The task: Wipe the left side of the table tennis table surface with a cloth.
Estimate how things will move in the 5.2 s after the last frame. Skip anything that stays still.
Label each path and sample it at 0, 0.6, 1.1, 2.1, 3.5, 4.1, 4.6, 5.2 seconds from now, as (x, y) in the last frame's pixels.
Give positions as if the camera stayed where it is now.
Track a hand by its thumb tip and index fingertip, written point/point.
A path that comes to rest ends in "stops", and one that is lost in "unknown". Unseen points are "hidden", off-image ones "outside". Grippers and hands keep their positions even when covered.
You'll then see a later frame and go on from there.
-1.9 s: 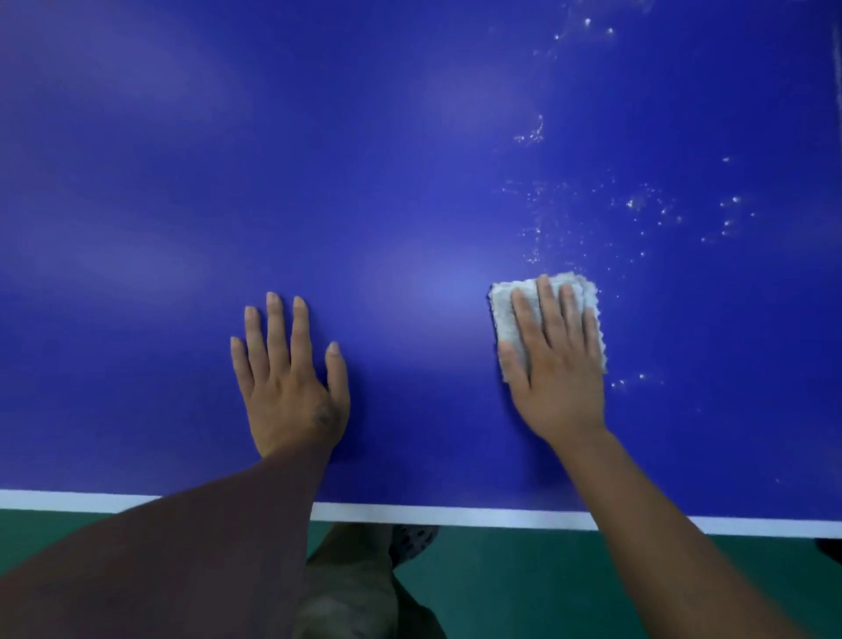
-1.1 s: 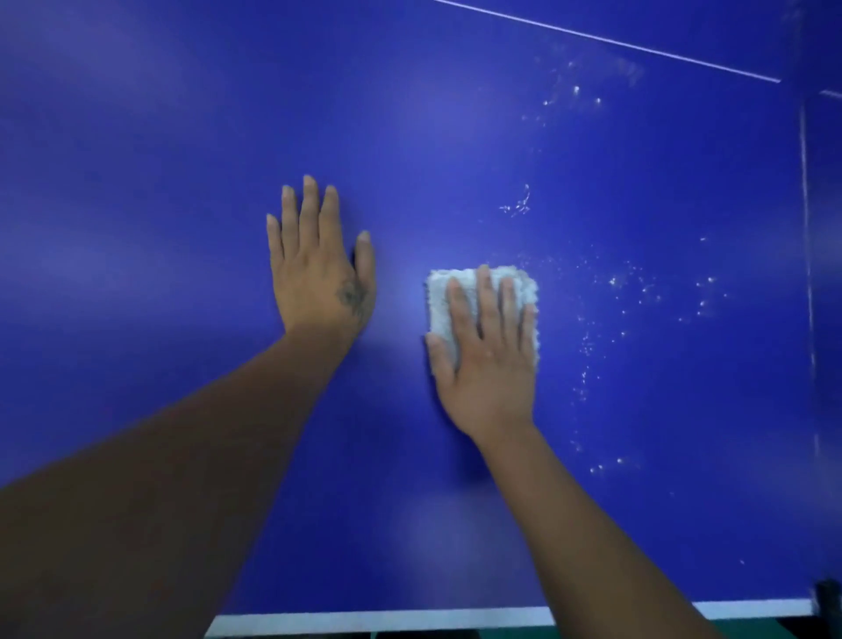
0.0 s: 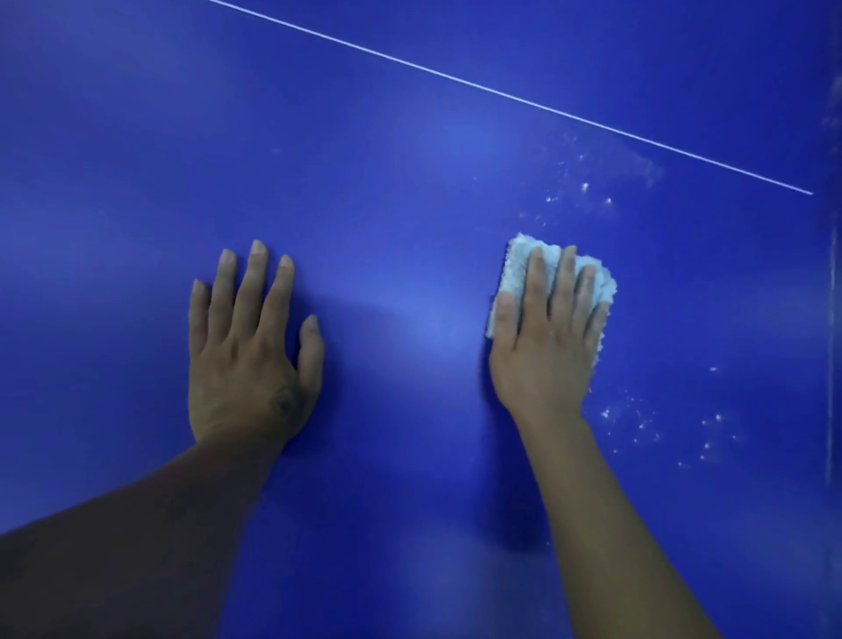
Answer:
light blue-grey cleaning cloth: (550, 299) (577, 214) (583, 163) (510, 301) (542, 538) (525, 621) outside outside
left hand: (302, 316)/(272, 256) (304, 317)/(271, 256) (306, 322)/(278, 256) (322, 411)/(295, 338) (334, 541)/(305, 474) (342, 600)/(334, 533) (347, 613)/(334, 541) (438, 594)/(381, 550)
right hand: (518, 296)/(550, 256) (546, 208)/(577, 175) (550, 153)/(573, 118) (471, 299)/(497, 251) (500, 546)/(521, 486) (484, 638)/(499, 571) outside outside

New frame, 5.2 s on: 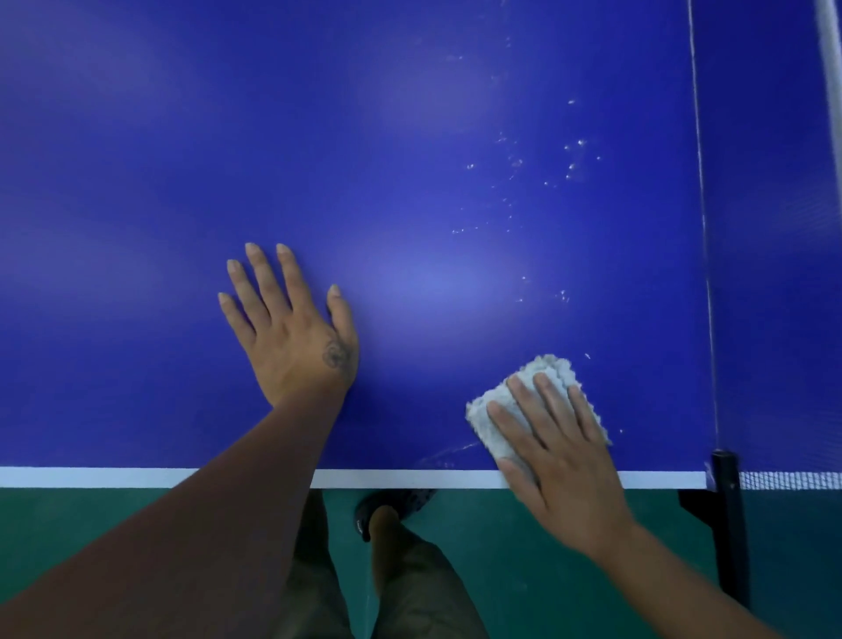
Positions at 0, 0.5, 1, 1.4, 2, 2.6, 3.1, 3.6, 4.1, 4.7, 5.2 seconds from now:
light blue-grey cleaning cloth: (538, 422) (530, 330) (578, 442) (466, 433) (470, 326) (418, 209) (493, 157) (530, 90) outside outside outside
left hand: (326, 291)/(268, 253) (326, 289)/(272, 250) (326, 290)/(274, 250) (324, 292)/(273, 250) (323, 294)/(273, 251) (324, 296)/(275, 256) (360, 130)/(337, 87) (352, 115)/(332, 75) stops
right hand: (508, 447)/(499, 395) (496, 340)/(508, 293) (539, 444)/(566, 400) (428, 442)/(452, 390) (432, 333)/(455, 287) (380, 219)/(392, 175) (459, 159)/(473, 120) (496, 88)/(517, 55) outside outside outside

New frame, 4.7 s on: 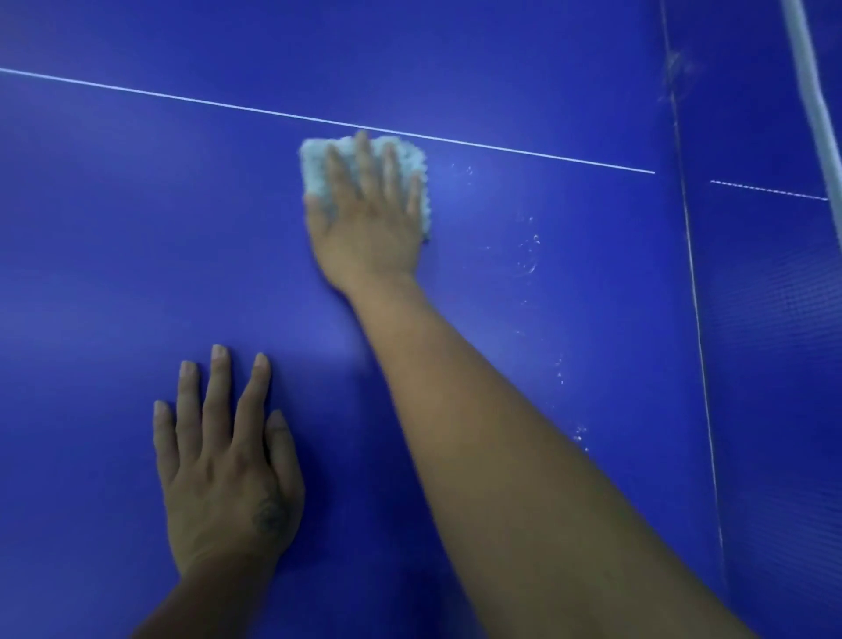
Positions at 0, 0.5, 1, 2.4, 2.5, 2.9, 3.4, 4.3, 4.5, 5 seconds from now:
light blue-grey cleaning cloth: (364, 188) (484, 231) (633, 268) (472, 316) (462, 397) (548, 230) (628, 467) (657, 474) (566, 393) (587, 429)
left hand: (267, 417)/(245, 357) (273, 419)/(249, 359) (270, 419)/(248, 360) (267, 418)/(245, 361) (268, 419)/(247, 362) (269, 420)/(251, 362) (268, 419)/(248, 361) (285, 571)/(251, 505) (282, 570)/(250, 505) (278, 569)/(249, 505)
right hand: (320, 195)/(338, 147) (454, 226)/(473, 180) (604, 270)/(623, 228) (438, 321)/(448, 273) (425, 414)/(434, 359) (520, 239)/(532, 195) (586, 467)/(607, 414) (615, 468)/(648, 423) (518, 394)/(546, 344) (545, 440)/(562, 381)

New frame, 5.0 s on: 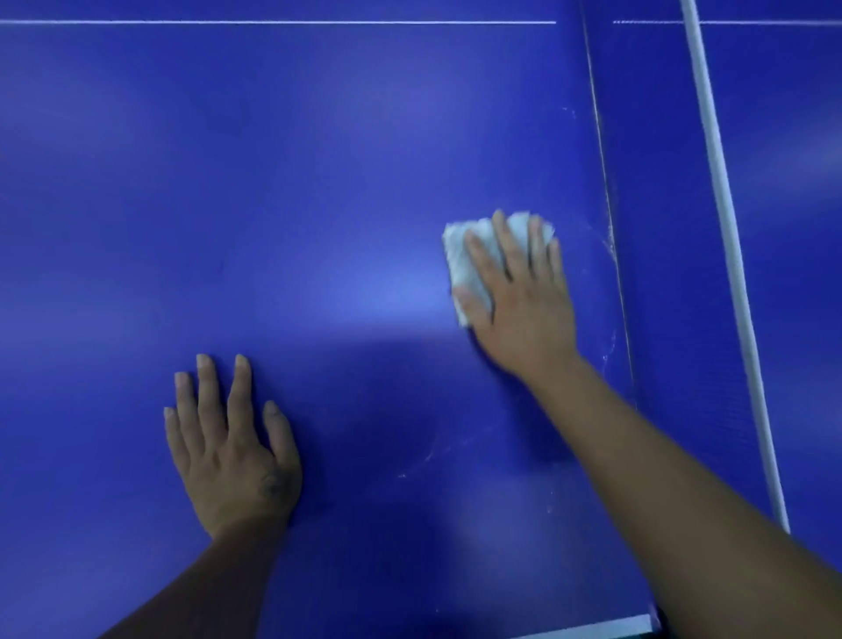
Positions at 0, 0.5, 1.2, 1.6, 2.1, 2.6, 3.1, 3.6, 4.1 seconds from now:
light blue-grey cleaning cloth: (501, 266) (577, 393) (593, 421) (526, 327) (500, 504) (396, 538) (495, 438) (594, 611) (531, 457)
left hand: (258, 405)/(225, 363) (259, 406)/(224, 362) (256, 404)/(225, 362) (257, 406)/(226, 364) (256, 406)/(224, 365) (259, 414)/(227, 366) (338, 447)/(344, 392) stops
right hand: (466, 280)/(478, 232) (539, 396)/(573, 350) (558, 423)/(592, 380) (490, 323)/(526, 286) (460, 498)/(500, 455) (361, 531)/(399, 487) (457, 422)/(505, 389) (561, 580)/(619, 582) (494, 436)/(547, 410)

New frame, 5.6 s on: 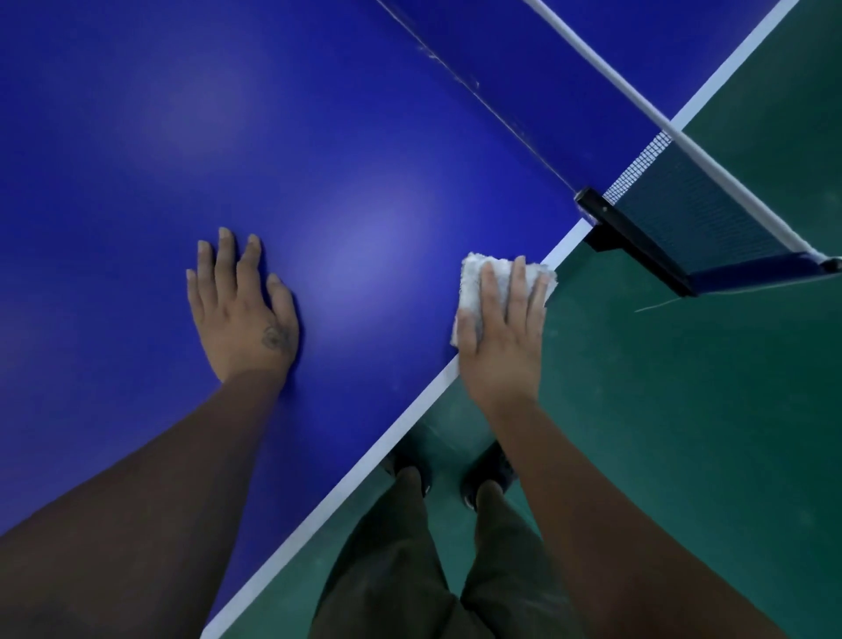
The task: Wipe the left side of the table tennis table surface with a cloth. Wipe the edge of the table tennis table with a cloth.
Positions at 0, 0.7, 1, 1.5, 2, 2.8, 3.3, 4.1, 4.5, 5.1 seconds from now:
light blue-grey cleaning cloth: (503, 303) (464, 349) (531, 352) (774, 496) outside outside outside (728, 197) (692, 148) (658, 153)
left hand: (265, 276)/(239, 239) (355, 458)/(321, 420) (403, 491)/(372, 438) (566, 521)/(544, 475) outside outside outside (704, 65)/(699, 53) (663, 74)/(663, 52) (655, 46)/(652, 6)
right hand: (472, 309)/(494, 266) (458, 380)/(435, 343) (549, 381)/(522, 359) (800, 465)/(781, 475) outside outside outside (747, 187)/(757, 199) (675, 138)/(684, 152) (657, 142)/(664, 163)

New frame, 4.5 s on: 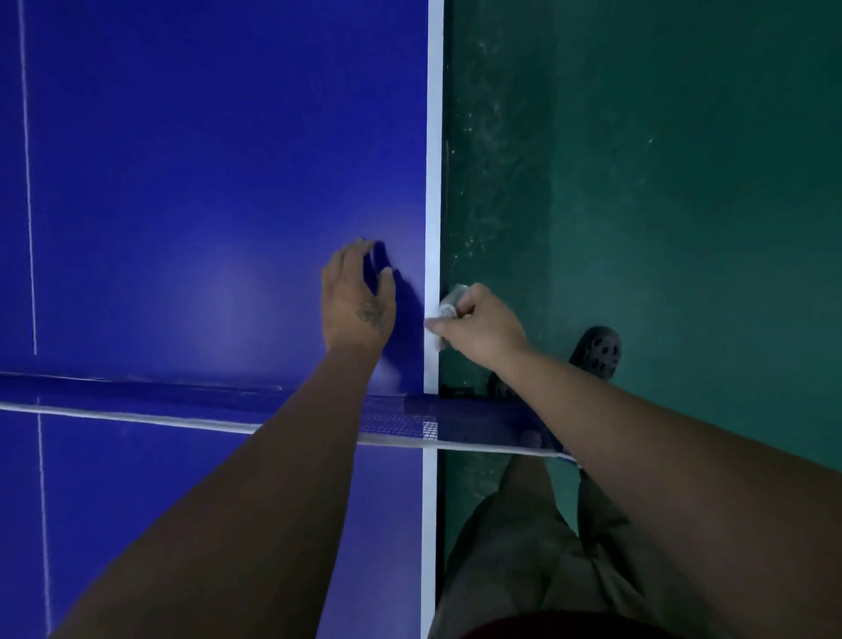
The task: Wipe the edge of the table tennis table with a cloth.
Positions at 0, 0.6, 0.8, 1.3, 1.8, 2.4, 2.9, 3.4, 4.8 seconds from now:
light blue-grey cleaning cloth: (450, 311) (441, 307) (435, 298) (435, 209) (433, 248) (436, 201) (438, 88) outside outside
left hand: (381, 272)/(369, 248) (362, 244)/(334, 217) (358, 247)/(334, 218) (360, 246)/(335, 216) (359, 246)/(335, 217) (371, 22)/outside (370, 20)/outside (369, 23)/outside outside
right hand: (431, 315)/(444, 328) (429, 308)/(458, 298) (429, 293)/(454, 279) (433, 206)/(428, 212) (425, 241)/(422, 250) (423, 189)/(446, 188) (429, 69)/(448, 93) outside outside

